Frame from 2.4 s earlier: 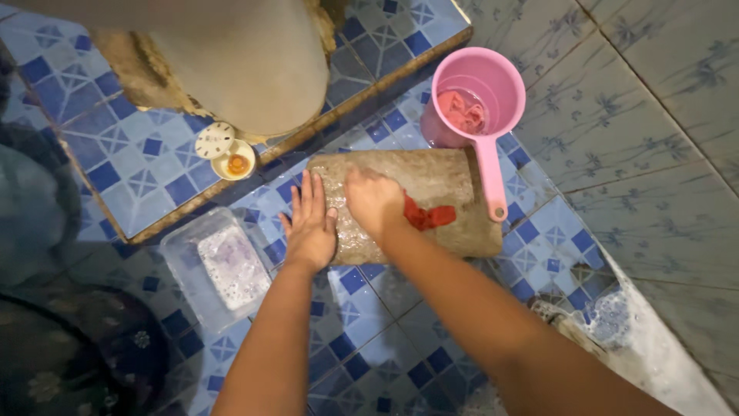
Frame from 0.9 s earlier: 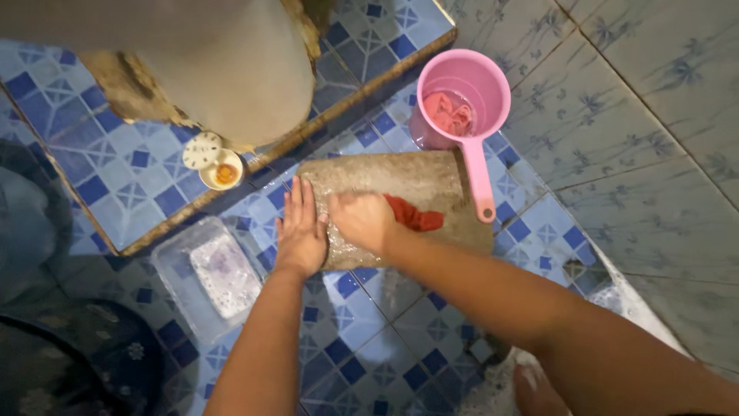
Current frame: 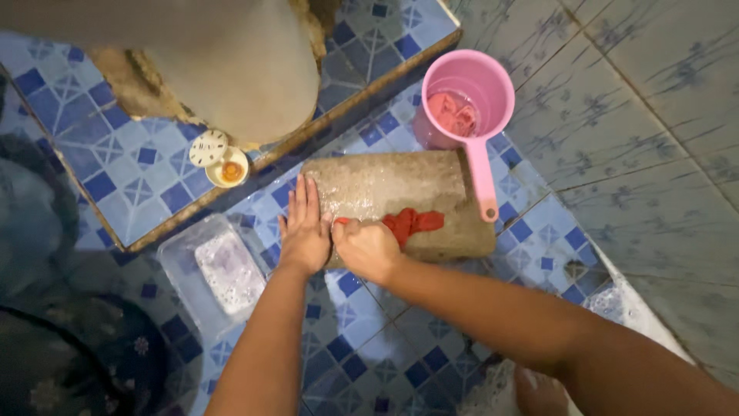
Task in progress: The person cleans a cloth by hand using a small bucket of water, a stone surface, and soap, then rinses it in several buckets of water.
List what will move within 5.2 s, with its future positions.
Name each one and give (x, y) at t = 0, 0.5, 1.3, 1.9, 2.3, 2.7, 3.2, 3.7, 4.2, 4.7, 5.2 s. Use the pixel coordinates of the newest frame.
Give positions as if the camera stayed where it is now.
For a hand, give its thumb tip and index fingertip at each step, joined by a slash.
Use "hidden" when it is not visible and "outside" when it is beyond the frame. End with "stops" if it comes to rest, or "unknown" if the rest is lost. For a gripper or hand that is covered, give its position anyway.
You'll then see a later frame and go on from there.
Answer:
red cloth: (404, 224) (413, 221) (393, 134) (459, 209) (420, 188) (415, 171) (424, 230) (387, 223) (420, 231) (390, 226) (432, 237)
pink cloth: (451, 113) (451, 113) (451, 113) (451, 113) hidden hidden hidden hidden (394, 178) (379, 193) (412, 180)
pink plastic water dipper: (465, 104) (465, 104) (458, 87) (410, 209) (417, 242) (435, 220) (428, 225) (426, 224) (430, 236) (435, 237) (459, 297)
left hand: (328, 215)/(309, 179) (332, 216)/(315, 177) (389, 125)/(381, 112) (479, 61)/(456, 60) (417, 203)/(405, 186) (377, 194)/(389, 195) (373, 191)/(375, 167) (367, 198)/(373, 170) (379, 207)/(385, 166) (370, 202)/(379, 172) (403, 208)/(395, 188)
right hand: (341, 233)/(346, 230) (335, 177)/(343, 183) (463, 152)/(479, 144) (470, 243)/(458, 214) (441, 228)/(441, 178) (388, 221)/(390, 199) (403, 191)/(409, 190) (396, 211)/(392, 202) (413, 205)/(417, 172) (393, 202)/(389, 188) (427, 226)/(433, 175)

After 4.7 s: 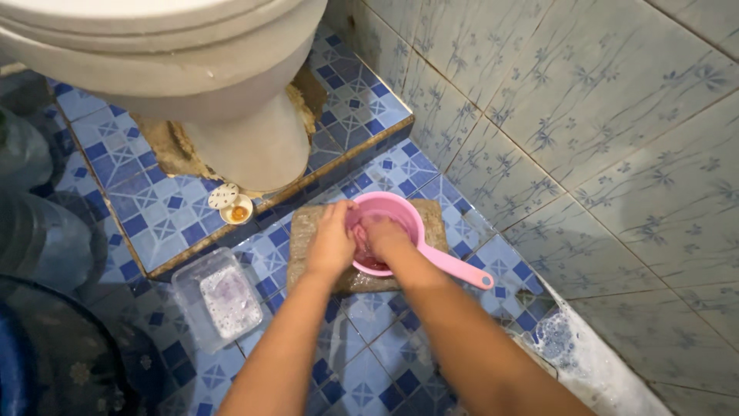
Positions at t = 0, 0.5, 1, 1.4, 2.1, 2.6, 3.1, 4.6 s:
red cloth: (372, 261) (393, 247) (401, 243) (372, 254) (386, 235) (393, 226) (386, 199) (386, 166)
pink cloth: (363, 236) (379, 211) (372, 210) (372, 230) (377, 205) (390, 181) (390, 162) (405, 174)
left hand: (349, 230)/(355, 207) (371, 228)/(364, 213) (361, 213)/(352, 206) (350, 220)/(350, 190) (385, 251)/(369, 176) (398, 226)/(398, 136) (368, 143)/(408, 163) (375, 99)/(409, 113)
right hand: (373, 240)/(370, 230) (386, 235)/(391, 204) (397, 197)/(399, 205) (376, 246)/(375, 242) (378, 186)/(372, 195) (404, 193)/(373, 197) (423, 131)/(390, 152) (385, 184)/(384, 191)

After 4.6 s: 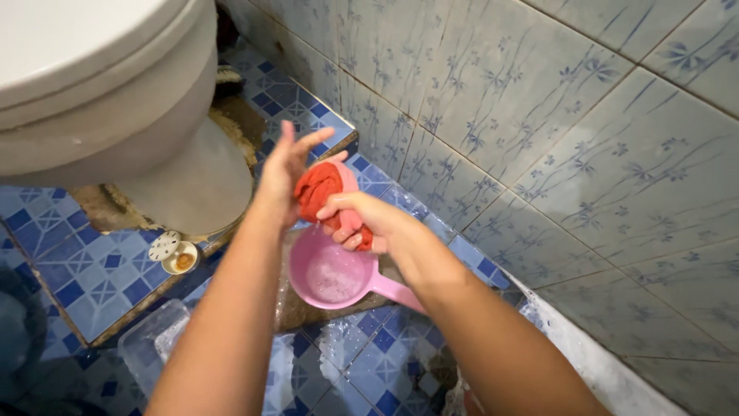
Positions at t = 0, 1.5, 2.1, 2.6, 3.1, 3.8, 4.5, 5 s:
red cloth: (319, 192) (290, 231) (246, 256) (265, 249) (288, 234) (283, 243) (273, 283) (274, 301)
pink cloth: (346, 194) (303, 219) (253, 241) (271, 238) (299, 215) (278, 245) (248, 289) (227, 314)
pink plastic water dipper: (334, 267) (334, 267) (350, 209) (342, 178) (348, 174) (360, 192) stops
left hand: (292, 127)/(335, 134) (272, 193)/(265, 203) (218, 224)/(212, 238) (243, 216)/(236, 230) (254, 201)/(256, 213) (261, 197)/(262, 200) (266, 263)/(246, 261) (283, 304)/(286, 303)
right hand: (321, 211)/(323, 217) (341, 260)/(354, 217) (366, 240)/(375, 233) (364, 226)/(369, 216) (353, 212)/(350, 212) (301, 215)/(273, 234) (260, 297)/(253, 293) (271, 350)/(276, 344)

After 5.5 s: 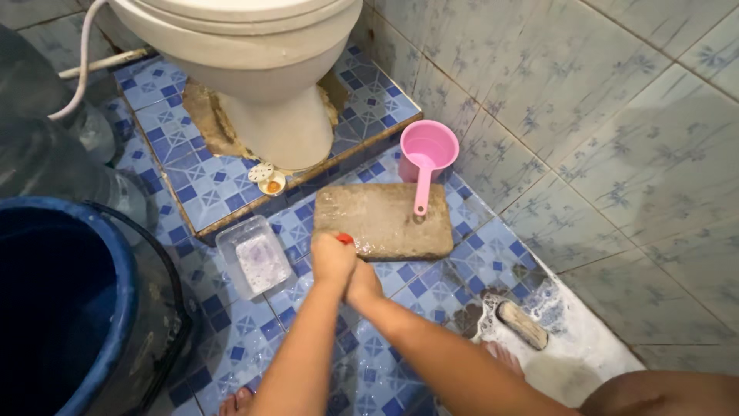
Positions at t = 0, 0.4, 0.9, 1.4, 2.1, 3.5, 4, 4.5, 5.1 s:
red cloth: (344, 239) (334, 255) (329, 241) (349, 207) (328, 77) (515, 140) (504, 178) (501, 165) (530, 166)
pink cloth: (326, 207) (315, 215) (324, 209) (340, 207) hidden (373, 84) (409, 101) (428, 88) (420, 118)
left hand: (350, 245)/(347, 241) (259, 177)/(308, 162) (339, 174)/(327, 185) (339, 164)/(334, 181) (315, 71)/(314, 55) (357, 2)/(390, 2) (362, 61)/(367, 52) (368, 42)/(371, 19) (327, 40)/(334, 33)
right hand: (331, 270)/(338, 269) (331, 240)/(298, 248) (310, 237)/(316, 237) (329, 236)/(353, 201) (374, 60)/(356, 32) (446, 64)/(443, 7) (469, 82)/(453, 81) (490, 55)/(493, 47) (523, 44)/(536, 22)

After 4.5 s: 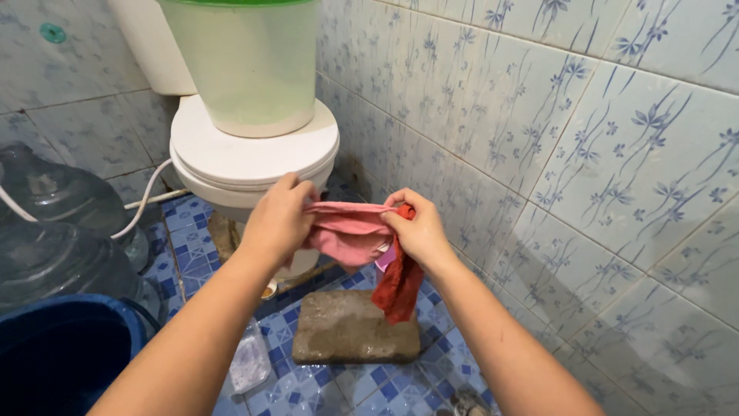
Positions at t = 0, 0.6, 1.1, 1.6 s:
red cloth: (400, 277) (428, 279) (448, 274) (409, 259)
pink cloth: (348, 232) (352, 247) (361, 251) (356, 262)
left hand: (310, 212)/(313, 201) (295, 207)/(301, 202) (295, 214)/(285, 211) (317, 210)/(328, 209)
right hand: (386, 214)/(388, 210) (412, 206)/(419, 194) (430, 203)/(434, 203) (400, 222)/(387, 204)

